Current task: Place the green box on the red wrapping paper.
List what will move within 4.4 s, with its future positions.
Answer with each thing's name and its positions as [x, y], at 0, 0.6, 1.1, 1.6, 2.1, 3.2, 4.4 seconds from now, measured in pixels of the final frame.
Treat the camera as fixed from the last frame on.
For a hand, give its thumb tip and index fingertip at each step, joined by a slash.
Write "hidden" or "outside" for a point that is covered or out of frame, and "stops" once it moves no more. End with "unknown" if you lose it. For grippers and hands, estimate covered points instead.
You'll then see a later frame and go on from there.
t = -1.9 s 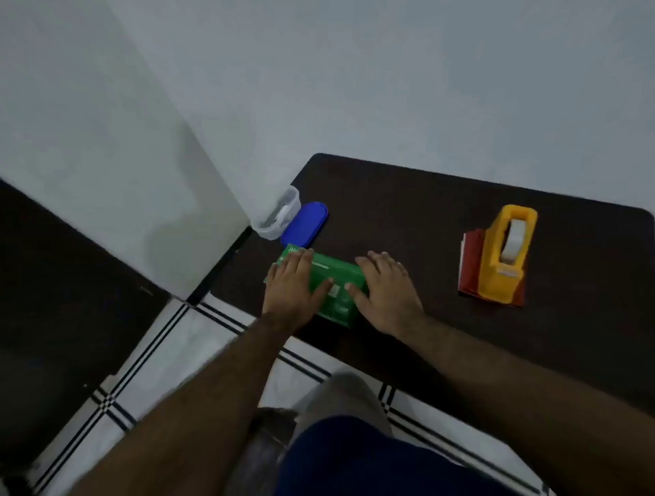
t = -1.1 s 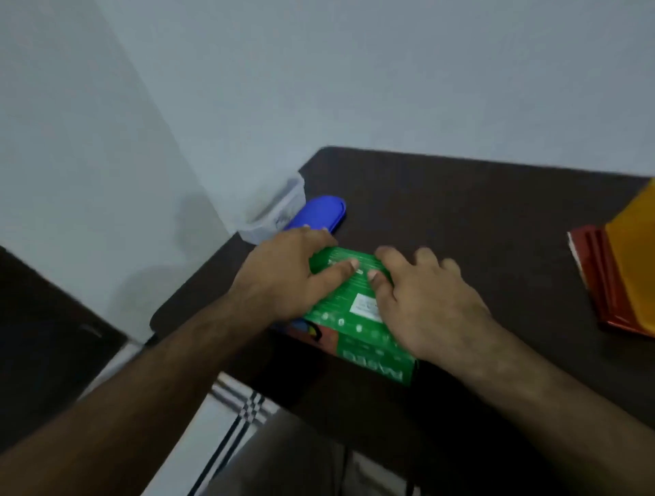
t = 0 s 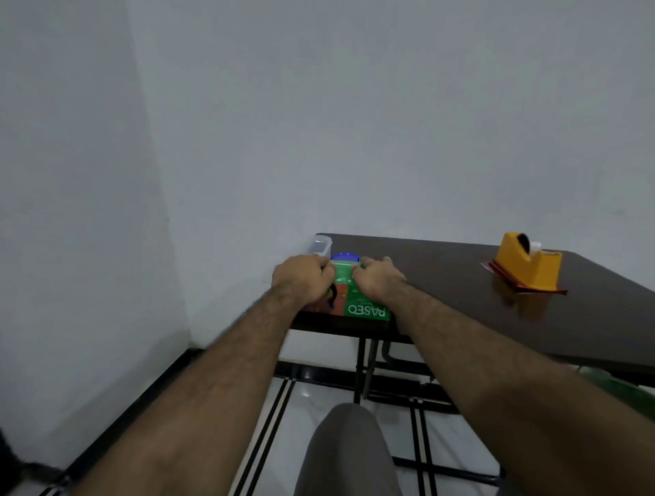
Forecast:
green Paseo tissue box: [346, 291] [319, 291] stops
red and silver wrapping paper: [510, 282] [510, 282] [501, 274] [493, 264] [501, 280] [457, 252] [459, 253]
yellow tape dispenser: [528, 263] [528, 263] [522, 259] [524, 258] [536, 257] [545, 248] [545, 248]
left hand: [332, 262]/[331, 262] [459, 261]/[452, 266] [505, 272]/[502, 273] [520, 284]/[518, 289] [485, 282]/[487, 285] [432, 212]/[442, 215] [427, 212]/[424, 212]
right hand: [355, 262]/[362, 259] [495, 248]/[495, 254] [524, 264]/[553, 254] [524, 260]/[549, 257] [533, 259]/[560, 257] [483, 275]/[478, 258] [504, 292]/[485, 280]

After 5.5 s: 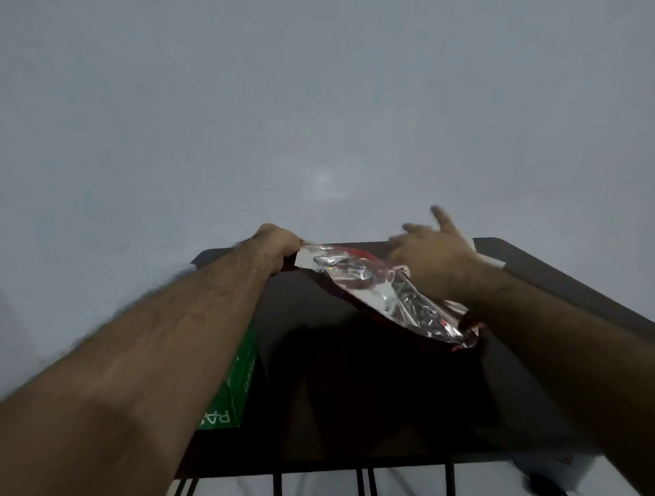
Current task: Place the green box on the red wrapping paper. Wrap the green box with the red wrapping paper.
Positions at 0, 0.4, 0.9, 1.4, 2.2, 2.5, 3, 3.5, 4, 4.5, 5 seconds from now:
green Paseo tissue box: [230, 394] [230, 394] [230, 394] [230, 394] [230, 394] [230, 394] [136, 395] [302, 304] [363, 294] [347, 300] [347, 300]
red and silver wrapping paper: [384, 289] [358, 285] [363, 331] [373, 350] [364, 341] [364, 341] [364, 341] [364, 341] [364, 341] [365, 354] [349, 360]
left hand: [297, 259]/[298, 252] [264, 247]/[265, 246] [291, 254]/[280, 271] [347, 332]/[347, 305] [335, 332]/[339, 287] [258, 371]/[273, 296] [103, 435]/[181, 330] [298, 331]/[307, 258] [359, 311]/[362, 256] [320, 353]/[310, 339] [279, 392]/[278, 354]
right hand: [406, 269]/[386, 266] [383, 280]/[396, 268] [354, 340]/[381, 328] [419, 341]/[383, 304] [362, 350]/[356, 302] [319, 349]/[327, 314] [318, 356]/[326, 327] [349, 388]/[342, 352] [355, 379]/[346, 355] [398, 351]/[404, 341] [388, 357]/[401, 355]

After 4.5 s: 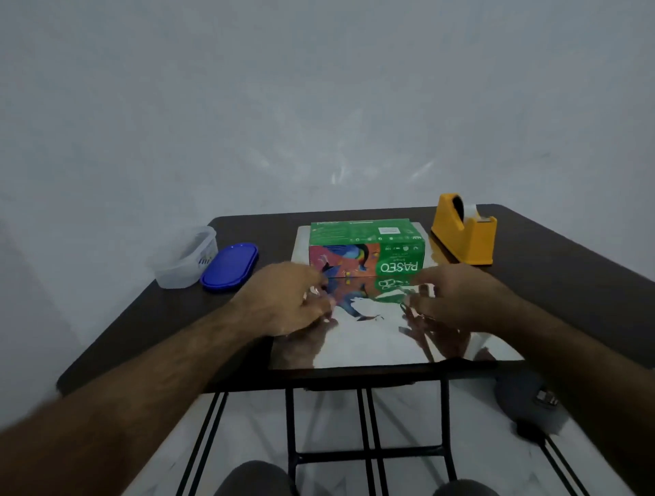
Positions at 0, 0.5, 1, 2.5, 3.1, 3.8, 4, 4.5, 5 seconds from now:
green Paseo tissue box: [366, 248] [366, 248] [354, 255] [347, 249] [348, 250] [351, 246] [352, 248] [347, 251] [346, 252]
red and silver wrapping paper: [374, 302] [361, 305] stops
left hand: [335, 296]/[325, 287] [301, 327]/[296, 300] [328, 267]/[293, 216] [317, 275]/[299, 210] [332, 345]/[357, 306] [337, 276]/[315, 199] [332, 283]/[317, 203] [327, 278]/[303, 208] [329, 280]/[301, 218]
right hand: [405, 294]/[409, 288] [395, 300]/[407, 300] [399, 259]/[400, 239] [386, 264]/[384, 218] [393, 281]/[380, 237] [414, 283]/[398, 220] [423, 313]/[397, 228] [444, 391]/[424, 313] [479, 382]/[453, 331]

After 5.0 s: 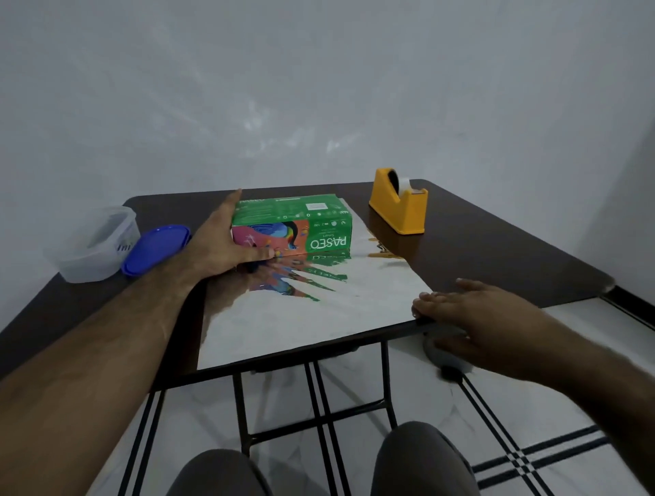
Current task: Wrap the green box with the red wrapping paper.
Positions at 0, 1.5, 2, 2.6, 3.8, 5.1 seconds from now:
left hand: [277, 257]/[241, 193] [251, 373]/[273, 306] [214, 181]/[218, 207] [242, 192]/[227, 175] [228, 192]/[229, 185] [212, 220]/[210, 192]
right hand: [425, 335]/[400, 294] [407, 339]/[374, 291] [347, 209]/[347, 201] [332, 188]/[332, 184] [341, 186]/[338, 184] [378, 208]/[366, 168]

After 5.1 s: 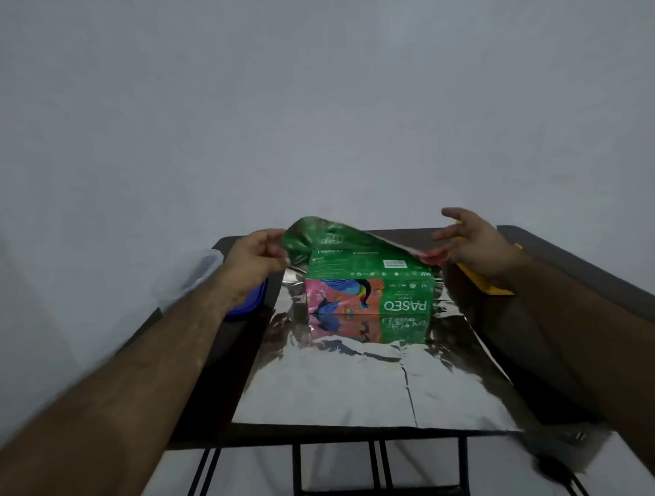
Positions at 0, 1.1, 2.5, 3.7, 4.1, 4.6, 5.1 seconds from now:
piece of clear tape: hidden hidden hidden hidden [517, 241] [512, 258] [492, 250]
left hand: [285, 268]/[286, 241] [356, 286]/[352, 253] [373, 288]/[371, 272] [370, 295]/[370, 273] [373, 291]/[370, 266] [373, 294]/[369, 268] [377, 293]/[375, 264]
right hand: [457, 263]/[444, 219] [402, 288]/[399, 259] [393, 276]/[398, 271] [520, 251]/[532, 236] [525, 249]/[535, 243] [505, 263]/[522, 271] [485, 251]/[487, 254]

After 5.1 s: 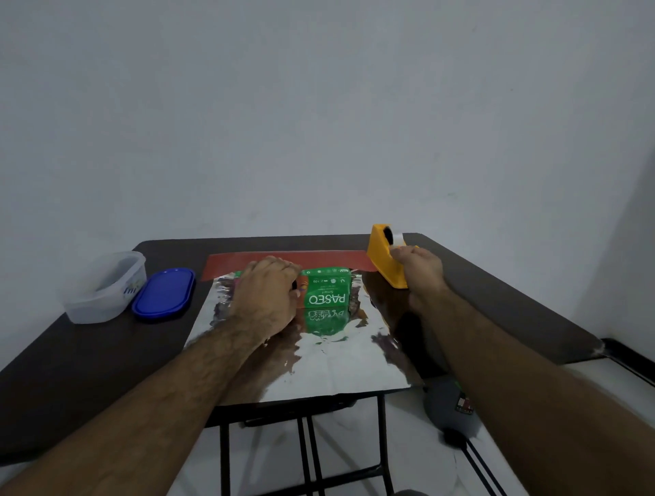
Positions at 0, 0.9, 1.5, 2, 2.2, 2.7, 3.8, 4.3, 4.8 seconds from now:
red and silver wrapping paper: [302, 330] [287, 331] [284, 333] [286, 336] [285, 337] [288, 335] [294, 336] [295, 336] [319, 334]
piece of clear tape: [395, 248] [293, 255] [288, 260] hidden hidden hidden hidden hidden hidden
left hand: [301, 287]/[300, 261] [272, 276]/[270, 241] [274, 274]/[274, 246] [271, 275]/[289, 270] [269, 275]/[283, 279] [272, 280]/[292, 270] [273, 287]/[286, 265] [289, 278]/[292, 270] [359, 256]/[362, 253]
right hand: [389, 249]/[391, 252] [290, 254]/[332, 241] [289, 268]/[294, 275] [303, 272]/[298, 273] [301, 268]/[291, 270] [322, 257]/[319, 250] [296, 271]/[299, 262] [296, 279]/[302, 264] [402, 270]/[429, 241]

